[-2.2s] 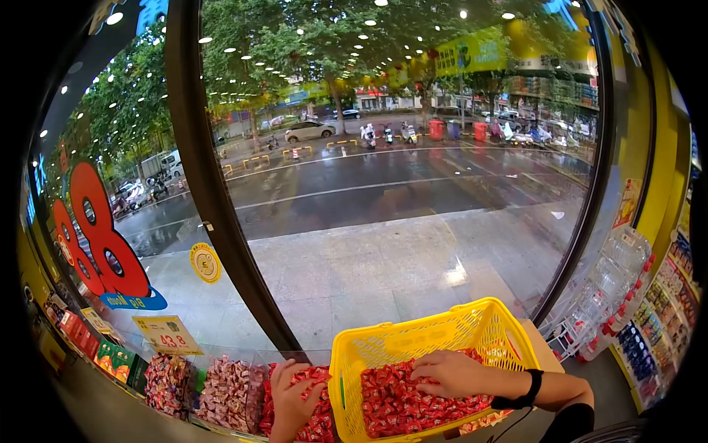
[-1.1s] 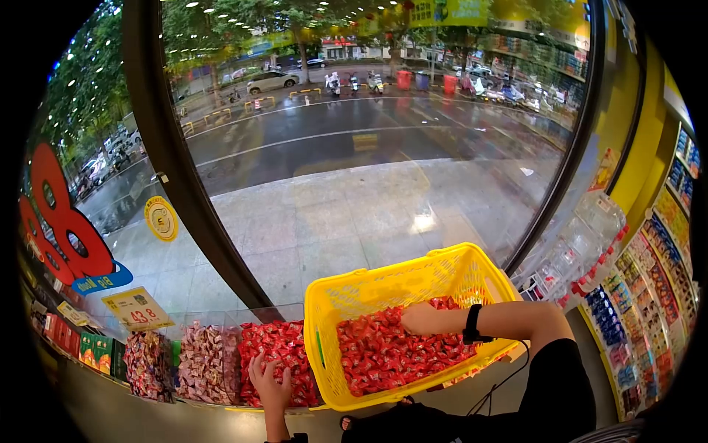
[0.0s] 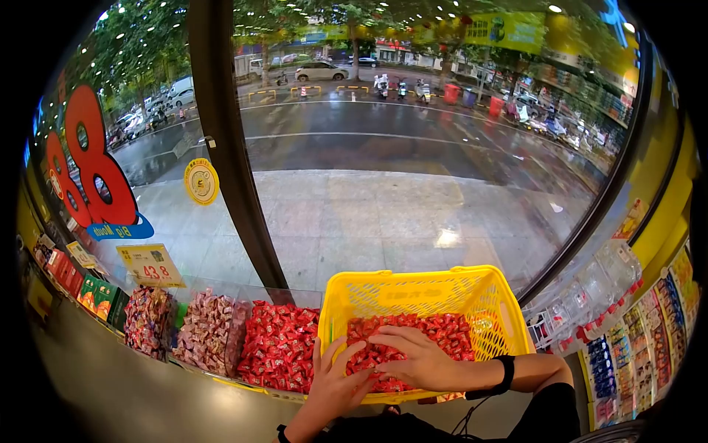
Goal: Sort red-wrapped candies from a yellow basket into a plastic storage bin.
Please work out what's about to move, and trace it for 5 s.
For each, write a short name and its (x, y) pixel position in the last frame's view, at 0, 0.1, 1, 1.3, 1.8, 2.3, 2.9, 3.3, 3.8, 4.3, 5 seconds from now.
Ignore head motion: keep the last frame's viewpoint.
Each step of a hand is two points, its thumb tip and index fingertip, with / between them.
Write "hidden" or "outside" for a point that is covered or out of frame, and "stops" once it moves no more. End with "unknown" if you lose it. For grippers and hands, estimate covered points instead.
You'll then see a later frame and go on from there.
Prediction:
red-wrapped candy: hidden hidden hidden hidden hidden (385, 343) (371, 370) (302, 353) hidden hidden hidden
red-wrapped candy: hidden hidden hidden hidden hidden hidden hidden hidden hidden (372, 347) (310, 347)
left hand: (374, 384)/(369, 373) (374, 385)/(371, 371) (297, 365)/(290, 362) (299, 363)/(290, 361) (298, 362)/(289, 359) (298, 360)/(291, 351) (366, 378)/(366, 365) (302, 359)/(295, 353) (307, 370)/(298, 361) (318, 366)/(309, 349) (314, 353)/(309, 345)
right hand: (387, 378)/(376, 368) (386, 380)/(377, 370) (407, 351)/(402, 344) (406, 347)/(407, 344) (411, 347)/(408, 341) (391, 350)/(389, 347) (383, 373)/(379, 366) (403, 365)/(401, 360) (405, 355)/(405, 344) (378, 353)/(374, 347) (397, 384)/(389, 372)

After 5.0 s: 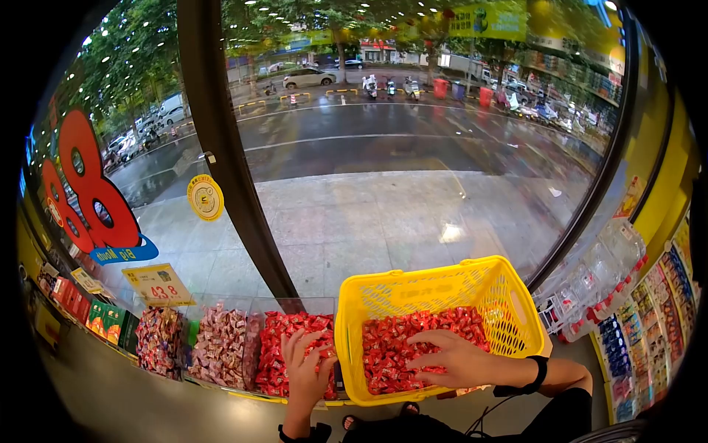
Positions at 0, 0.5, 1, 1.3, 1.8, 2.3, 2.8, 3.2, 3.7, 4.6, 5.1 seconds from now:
red-wrapped candy: hidden hidden hidden hidden hidden hidden (500, 341) (494, 348) (409, 363) hidden hidden
red-wrapped candy: hidden hidden hidden hidden hidden hidden hidden hidden hidden (404, 351) (386, 362)
left hand: (333, 359)/(328, 351) (315, 350)/(302, 332) (320, 347)/(310, 328) (364, 296)/(362, 257) (460, 342)/(464, 315) (437, 356)/(438, 348) (491, 346)/(497, 341) (484, 360)/(497, 345) (405, 370)/(404, 356) (321, 365)/(316, 357) (380, 372)/(374, 360)
right hand: (420, 381)/(411, 370) (461, 361)/(462, 352) (491, 346)/(494, 337) (501, 339)/(503, 330) (504, 334)/(507, 327) (501, 338)/(504, 329) (499, 345)/(503, 325) (478, 359)/(477, 347) (441, 369)/(436, 354) (407, 352)/(409, 347) (401, 362)/(392, 355)

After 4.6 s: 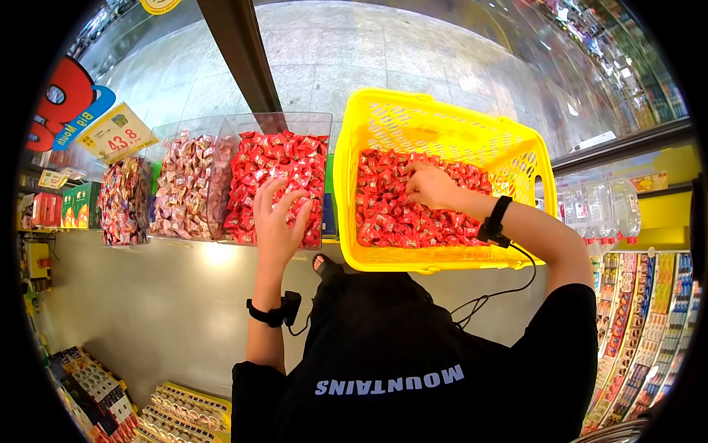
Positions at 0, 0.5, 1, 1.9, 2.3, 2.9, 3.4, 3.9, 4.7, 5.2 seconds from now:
red-wrapped candy: (405, 198) (404, 218) (298, 195) hidden hidden hidden hidden hidden hidden hidden
red-wrapped candy: hidden hidden hidden hidden hidden (401, 216) (393, 225) (321, 201) hidden hidden
red-wrapped candy: hidden hidden hidden hidden hidden hidden hidden hidden (381, 191) (310, 200)
left hand: (306, 206)/(300, 195) (391, 229)/(389, 211) (293, 204)/(289, 201) (327, 204)/(326, 198) (328, 207)/(327, 202) (372, 222)/(370, 203) (382, 235)/(379, 226) (313, 211)/(308, 204) (323, 220)/(314, 193) (309, 207)/(297, 200)
right hand: (409, 201)/(411, 196) (425, 222)/(417, 210) (415, 213)/(415, 201) (428, 201)/(424, 192) (421, 207)/(418, 195) (409, 230)/(405, 206) (402, 234)/(400, 216) (398, 207)/(388, 184) (383, 198)/(385, 187) (385, 207)/(383, 191)

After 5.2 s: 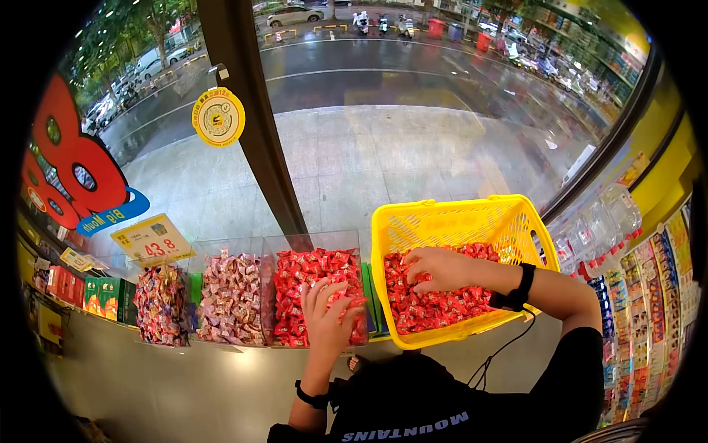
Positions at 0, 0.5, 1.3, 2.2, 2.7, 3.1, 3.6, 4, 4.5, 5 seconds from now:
red-wrapped candy: hidden hidden (409, 298) (348, 292) hidden hidden hidden hidden hidden hidden
red-wrapped candy: hidden hidden hidden hidden hidden hidden (417, 267) (404, 290) (349, 289) hidden
left hand: (358, 308)/(349, 304) (350, 315)/(339, 312) (405, 312)/(398, 290) (352, 299)/(341, 301) (348, 301)/(338, 296) (344, 300)/(334, 295) (346, 289)/(342, 278) (400, 301)/(398, 281) (348, 284)/(340, 277) (400, 320)/(401, 297)
right hand: (417, 297)/(412, 286) (421, 305)/(419, 297) (419, 298)/(417, 292) (446, 277)/(438, 271) (443, 286)/(436, 269) (419, 287)/(415, 274) (421, 272)/(423, 266) (410, 294)/(414, 285) (429, 295)/(436, 290) (425, 319)/(427, 307)

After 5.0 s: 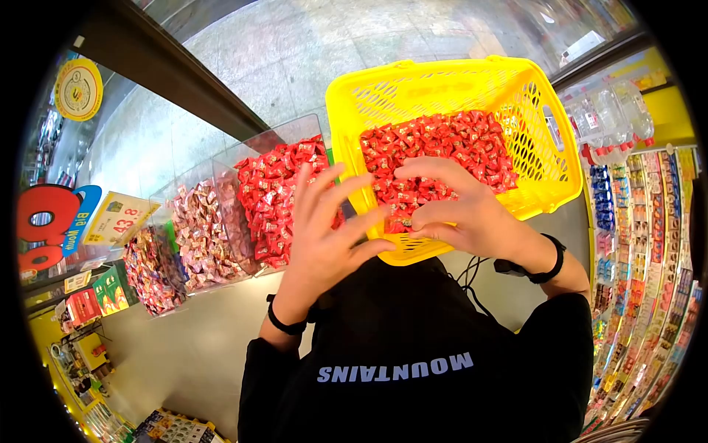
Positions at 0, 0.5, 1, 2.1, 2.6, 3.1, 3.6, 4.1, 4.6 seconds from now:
red-wrapped candy: hidden hidden hidden (486, 150) (296, 192) hidden hidden hidden hidden
red-wrapped candy: hidden hidden hidden hidden hidden hidden hidden (383, 154) (322, 190)
left hand: (382, 237)/(378, 208) (299, 189)/(291, 181) (385, 127)/(401, 99) (475, 139)/(476, 133) (299, 197)/(296, 193) (295, 203)/(288, 193) (290, 221)/(284, 211) (303, 212)/(288, 196) (311, 198)/(308, 192)
right hand: (415, 238)/(416, 222) (474, 201)/(476, 189) (521, 173)/(527, 165) (522, 174)/(529, 165) (515, 168)/(521, 161) (488, 170)/(489, 159) (379, 189)/(390, 178) (392, 159)/(387, 151) (383, 188)/(373, 173)

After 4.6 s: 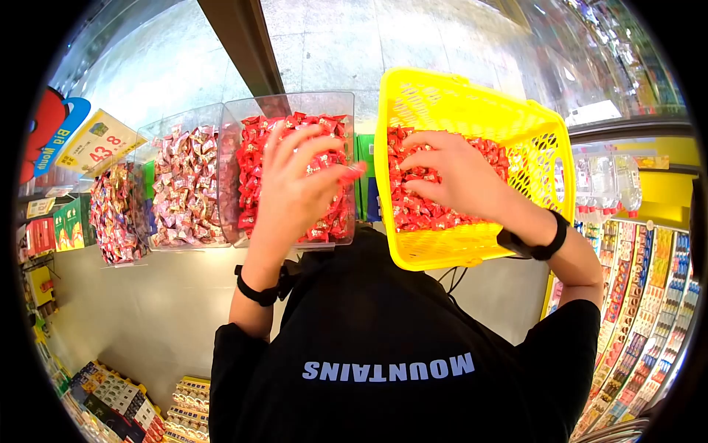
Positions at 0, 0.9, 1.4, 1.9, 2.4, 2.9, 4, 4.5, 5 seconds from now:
red-wrapped candy: hidden (404, 203) (358, 189) hidden hidden hidden hidden hidden hidden
red-wrapped candy: hidden hidden hidden hidden (423, 163) (387, 188) hidden hidden hidden
left hand: (338, 177)/(338, 170) (379, 213)/(382, 176) (352, 199)/(341, 193) (302, 192)/(290, 191) (331, 193)/(327, 174) (379, 199)/(371, 191) (318, 190)/(310, 178) (334, 195)/(325, 179) (385, 199)/(372, 166)
right hand: (414, 189)/(409, 172) (418, 210)/(419, 194) (406, 202)/(401, 182) (420, 187)/(418, 175) (423, 181)/(431, 170) (415, 206)/(419, 190) (434, 172)/(424, 155) (427, 171)/(432, 166) (402, 174)/(398, 166)

